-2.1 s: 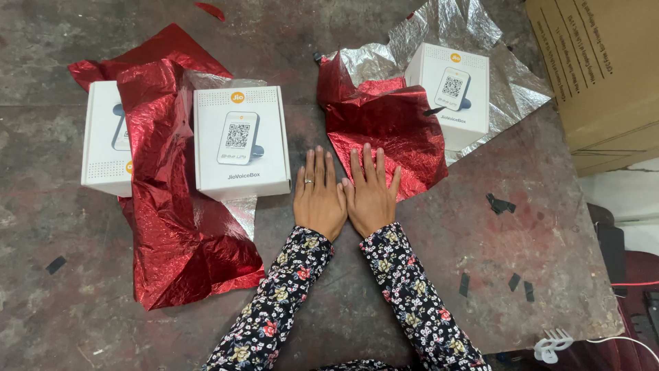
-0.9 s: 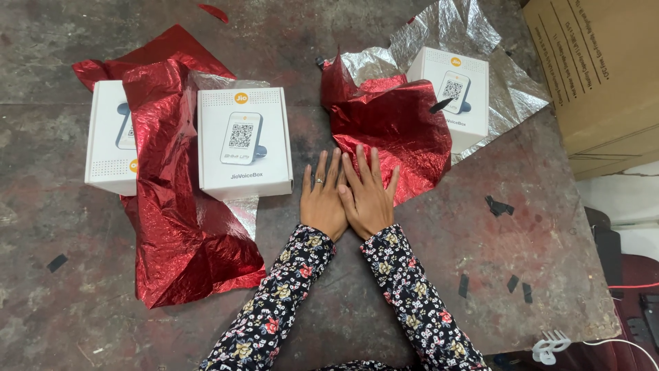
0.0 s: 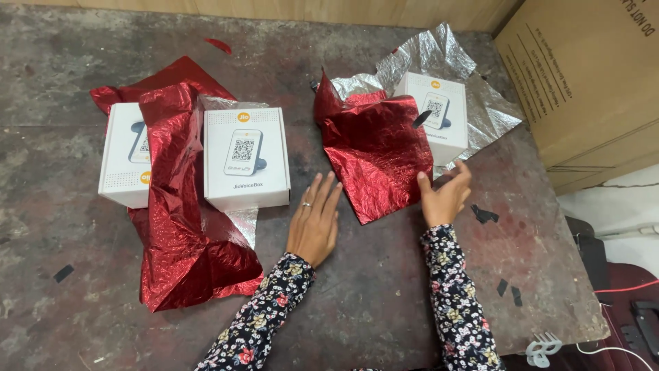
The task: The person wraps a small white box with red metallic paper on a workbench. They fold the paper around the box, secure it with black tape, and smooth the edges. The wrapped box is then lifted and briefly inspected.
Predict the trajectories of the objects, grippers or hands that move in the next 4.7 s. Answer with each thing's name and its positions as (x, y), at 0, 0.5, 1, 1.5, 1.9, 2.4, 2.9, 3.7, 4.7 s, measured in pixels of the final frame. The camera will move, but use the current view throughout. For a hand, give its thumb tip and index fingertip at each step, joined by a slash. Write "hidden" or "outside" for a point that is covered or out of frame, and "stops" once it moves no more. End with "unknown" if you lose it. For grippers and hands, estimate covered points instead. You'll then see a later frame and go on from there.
white Jio box: (435, 115) (435, 115) (435, 115) (436, 116) (431, 110) (442, 144) (458, 130) (396, 147) (396, 147)
red and silver foil wrapping sheet: (393, 139) (391, 134) (376, 159) (370, 159) (371, 160) (379, 152) (391, 156) (413, 192) (425, 168)
crumpled red foil sheet: (180, 206) (175, 194) (156, 187) stops
left hand: (333, 213)/(337, 182) (322, 201)/(308, 170) (297, 189)/(280, 155) (288, 190)/(266, 151) (289, 190)/(264, 154) (320, 189)/(328, 155) (378, 209)/(376, 182) (355, 196)/(344, 166) (350, 94)/(359, 63)
right hand: (423, 174)/(455, 162) (376, 183)/(382, 159) (352, 177)/(365, 154) (401, 153)/(449, 125) (407, 147)/(452, 117) (421, 175)/(456, 154) (446, 173)/(484, 145) (451, 171)/(451, 159) (439, 171)/(445, 151)

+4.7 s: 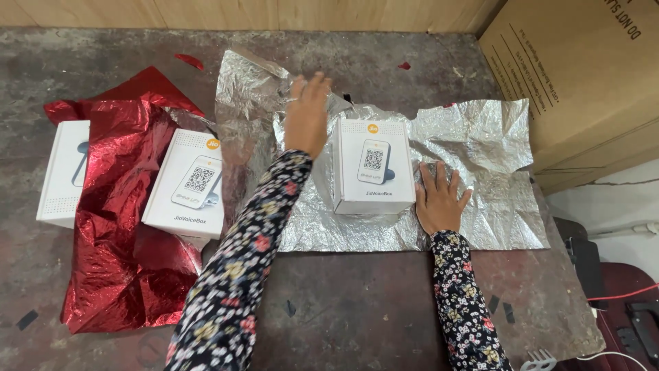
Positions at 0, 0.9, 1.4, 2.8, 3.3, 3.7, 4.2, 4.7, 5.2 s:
white Jio box: (373, 165) (373, 165) (373, 165) (396, 183) hidden hidden hidden hidden hidden
red and silver foil wrapping sheet: (402, 185) (405, 178) (401, 181) (434, 193) (414, 183) (413, 183) (409, 184) (400, 184) (388, 173)
left hand: (319, 113)/(325, 82) (322, 86)/(321, 77) (264, 125)/(264, 88) (400, 141)/(404, 137) (355, 195)/(357, 164) (365, 198)/(370, 170) (363, 197)/(368, 170) (364, 199)/(369, 171) (369, 201)/(362, 169)
right hand: (418, 187)/(423, 166) (417, 186)/(422, 165) (416, 188)/(426, 165) (380, 218)/(396, 189) (377, 219)/(399, 194) (470, 186)/(454, 170) (424, 157)/(424, 163) (410, 169)/(410, 164) (416, 155)/(413, 150)

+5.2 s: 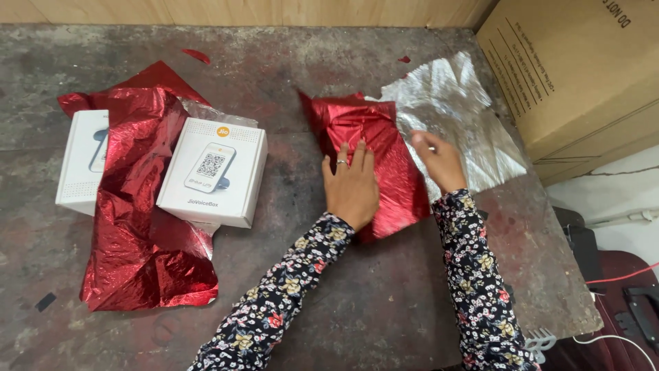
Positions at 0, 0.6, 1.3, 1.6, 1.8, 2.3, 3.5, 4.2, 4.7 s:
red and silver foil wrapping sheet: (391, 155) (383, 164) (374, 160) (379, 165) (378, 166) (377, 162) (364, 176) (361, 169) (352, 186)
left hand: (374, 179)/(367, 149) (312, 117)/(292, 102) (292, 119)/(281, 103) (377, 143)/(382, 127) (356, 104)/(334, 94) (312, 114)/(300, 102) (346, 150)/(338, 153) (346, 152)/(337, 155) (343, 186)/(335, 173)
right hand: (419, 138)/(415, 134) (396, 156)/(398, 138) (396, 160)/(390, 142) (396, 158)/(388, 139) (400, 157)/(393, 140) (397, 160)/(391, 141) (441, 154)/(431, 162) (445, 137)/(449, 124) (381, 206)/(385, 166)

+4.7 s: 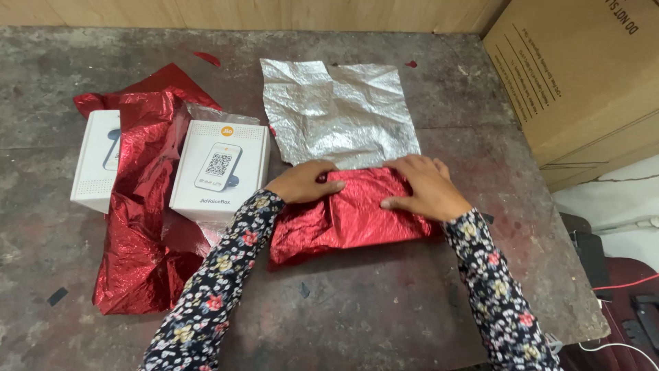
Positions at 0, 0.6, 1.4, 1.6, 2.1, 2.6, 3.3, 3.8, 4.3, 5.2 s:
white Jio box: hidden hidden hidden (373, 132) (376, 145) (380, 146) (368, 142) (416, 131) (388, 135) (328, 143)
red and silver foil wrapping sheet: (352, 185) (350, 190) (358, 187) (360, 170) (358, 186) (361, 187) (349, 180) (354, 161) (408, 95) (365, 88)
white Jio box: (220, 170) (217, 168) (215, 168) (215, 168) (215, 168) (215, 168) (215, 168) (215, 168) (215, 168) (164, 166)
crumpled red foil sheet: (141, 208) (141, 208) (141, 208) (141, 208) (141, 208) (141, 208) (141, 208) (141, 208) (141, 208) (75, 207)
white Jio box: (97, 160) (97, 160) (97, 160) (97, 160) (97, 160) (97, 160) (97, 160) (97, 160) (97, 160) (30, 146)
left hand: (343, 186)/(335, 173) (311, 142)/(272, 109) (339, 189)/(318, 166) (338, 168)/(331, 127) (343, 154)/(332, 134) (358, 160)/(351, 127) (368, 237)/(367, 228) (349, 219)/(347, 204) (340, 205)/(345, 188) (216, 161)/(207, 148)
right hand: (382, 206)/(386, 165) (400, 188)/(389, 166) (404, 184)/(405, 163) (411, 174)/(418, 135) (421, 171)/(424, 140) (416, 161)/(413, 148) (400, 189)/(391, 126) (422, 163)/(423, 120) (524, 97)/(514, 88) (337, 200)/(357, 159)

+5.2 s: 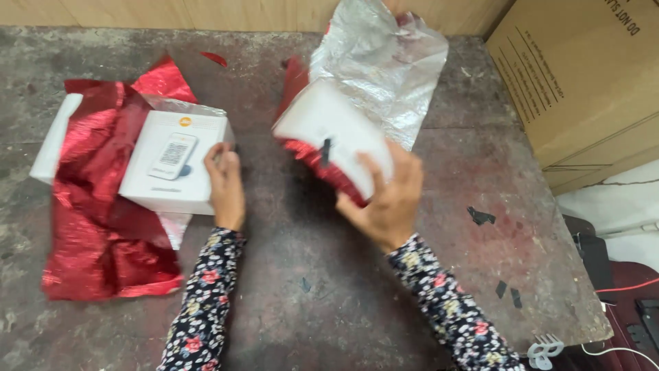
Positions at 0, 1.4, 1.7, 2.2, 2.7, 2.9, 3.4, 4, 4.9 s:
white Jio box: (335, 136) (291, 163) (292, 160) (290, 160) (289, 159) (291, 162) (288, 163) (317, 143) (344, 128)
red and silver foil wrapping sheet: (371, 82) (401, 166) (401, 164) (397, 165) (399, 163) (401, 163) (396, 164) (400, 160) (401, 153)
white Jio box: (177, 160) (159, 166) stops
crumpled red foil sheet: (95, 196) (67, 199) stops
white Jio box: (54, 139) (28, 140) stops
left hand: (227, 155)/(218, 143) (280, 168)/(232, 125) (324, 178)/(312, 146) (320, 178)/(309, 146) (320, 177)/(308, 145) (311, 169)/(295, 135) (245, 184)/(254, 173) (287, 168)/(284, 148) (308, 170)/(299, 152)
right hand: (343, 192)/(363, 151) (420, 190)/(431, 189) (354, 191)/(355, 165) (359, 167)/(361, 146) (400, 150)/(415, 129) (358, 172)/(368, 139) (318, 192)/(316, 167) (352, 184)/(347, 169) (364, 160)/(362, 138)

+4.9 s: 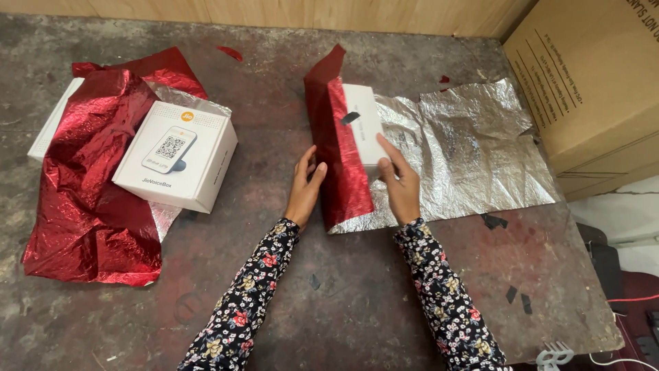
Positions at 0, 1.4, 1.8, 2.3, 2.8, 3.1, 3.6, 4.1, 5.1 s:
white Jio box: (362, 126) (422, 143) hidden hidden hidden hidden hidden hidden hidden
red and silver foil wrapping sheet: (417, 155) (406, 152) (411, 146) (412, 144) (410, 142) (399, 141) (416, 149) (417, 156) (426, 151)
left hand: (323, 166)/(314, 148) (345, 160)/(348, 148) (356, 163)/(358, 149) (376, 178)/(372, 152) (385, 182)/(378, 156) (375, 177)/(373, 149) (395, 182)/(389, 150) (378, 182)/(373, 166) (360, 164)/(375, 157)
right hand: (381, 159)/(380, 137) (427, 164)/(424, 147) (437, 166)/(431, 152) (429, 167)/(420, 155) (458, 143)/(434, 148) (442, 157)/(415, 158) (471, 164)/(458, 156) (448, 171)/(456, 151) (468, 171)/(459, 155)

